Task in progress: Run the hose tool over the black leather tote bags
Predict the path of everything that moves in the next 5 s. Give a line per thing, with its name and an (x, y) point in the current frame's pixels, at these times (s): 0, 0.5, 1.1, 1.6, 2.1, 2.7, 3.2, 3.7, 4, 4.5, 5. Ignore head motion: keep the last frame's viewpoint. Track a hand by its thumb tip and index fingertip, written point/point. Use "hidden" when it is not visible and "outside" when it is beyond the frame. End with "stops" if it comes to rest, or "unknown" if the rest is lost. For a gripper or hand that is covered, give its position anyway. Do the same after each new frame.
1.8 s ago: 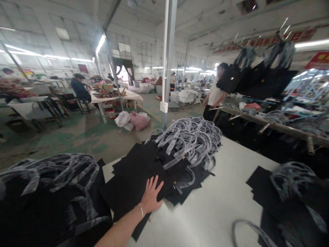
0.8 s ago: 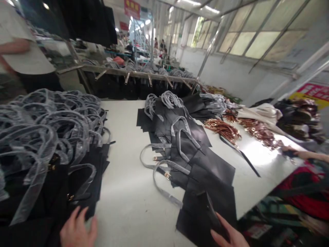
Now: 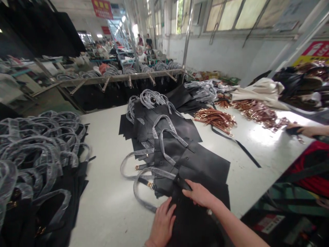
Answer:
black hose tool with flat nozzle: (185, 186) (199, 180) (199, 226) (181, 236) outside outside (272, 236) (264, 229) (259, 225) (202, 194) (195, 174)
black leather tote bag with gold clasp: (194, 217) (198, 214) (202, 207) (201, 208) (199, 214) (205, 212) (214, 204) (238, 218) (204, 213) (198, 218) (194, 209)
left hand: (171, 216)/(176, 206) (172, 206)/(178, 196) (171, 200)/(176, 198) (168, 198)/(175, 197) (171, 196)/(176, 197) (181, 170)/(181, 165) (191, 168)/(186, 168) (184, 187)/(184, 196) (178, 195)/(183, 194) (182, 185)/(177, 171) (182, 186)/(180, 174)
right hand: (186, 191)/(185, 182) (200, 187)/(199, 175) (204, 238)/(196, 219) outside/(180, 225) outside/(184, 236) outside (275, 243)/(266, 240) unknown

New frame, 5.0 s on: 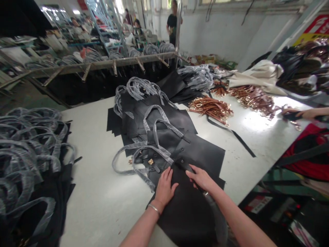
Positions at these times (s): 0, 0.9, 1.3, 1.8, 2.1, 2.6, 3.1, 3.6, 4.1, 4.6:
black hose tool with flat nozzle: (189, 169) (195, 158) (184, 194) (178, 190) (179, 187) (163, 208) (160, 209) (142, 218) (179, 198) (180, 198)
black leather tote bag with gold clasp: (188, 208) (189, 196) (187, 213) (190, 212) (188, 209) (188, 202) (187, 199) (185, 195) (178, 201) (182, 194)
left hand: (176, 183)/(174, 170) (175, 183)/(173, 170) (171, 211)/(174, 202) (172, 212)/(175, 202) (171, 216)/(175, 206) (171, 234)/(174, 225) (172, 236)/(174, 225) (172, 233)/(177, 224) (147, 165)/(145, 162) (141, 175)/(145, 175)
right hand: (187, 171)/(185, 167) (194, 161)/(194, 154) (186, 200)/(183, 188) (177, 195)/(176, 184) (178, 196)/(178, 182) (168, 217)/(167, 201) (164, 219)/(163, 202) (147, 230)/(145, 209) (180, 208)/(180, 190) (184, 211)/(182, 192)

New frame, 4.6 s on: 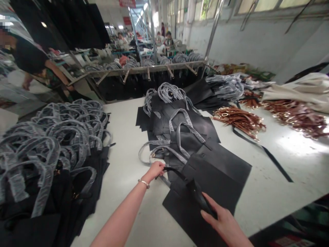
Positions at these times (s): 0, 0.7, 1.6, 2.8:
black hose tool with flat nozzle: (200, 198) (193, 202) (202, 215) (254, 200)
black leather tote bag with gold clasp: (200, 196) (204, 206) (203, 213) (203, 204)
left hand: (163, 169)/(166, 169) (177, 198)/(179, 191) (186, 208)/(183, 203) (188, 195)/(191, 185)
right hand: (205, 210)/(202, 193) (195, 210)/(192, 194) (206, 228)/(202, 206) (252, 189)/(247, 191)

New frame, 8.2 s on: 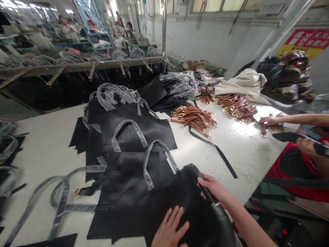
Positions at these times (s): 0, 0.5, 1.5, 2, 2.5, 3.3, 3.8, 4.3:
black hose tool with flat nozzle: (202, 183) (204, 173) (174, 215) (154, 212) (143, 210) outside outside outside
black leather tote bag: (180, 211) (190, 206) (186, 243) (175, 235) (178, 240) outside hidden hidden
left hand: (186, 246)/(190, 222) (189, 246)/(192, 221) (174, 240)/(177, 221) (175, 238)/(176, 226) unknown
right hand: (198, 180)/(197, 180) (201, 176)/(199, 168) (172, 222)/(172, 205) (153, 223)/(153, 205) (144, 224)/(144, 203) outside unknown

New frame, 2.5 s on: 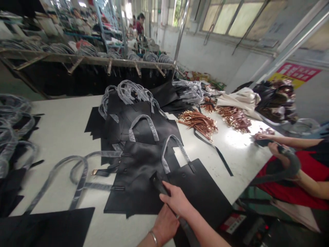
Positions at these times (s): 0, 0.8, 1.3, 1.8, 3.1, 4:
black hose tool with flat nozzle: (161, 188) outside (233, 245) (238, 242) (221, 188) (228, 177)
black leather tote bag: (195, 200) (192, 197) (181, 193) hidden (195, 196) (203, 194)
right hand: (164, 198)/(161, 183) outside/(227, 240) unknown

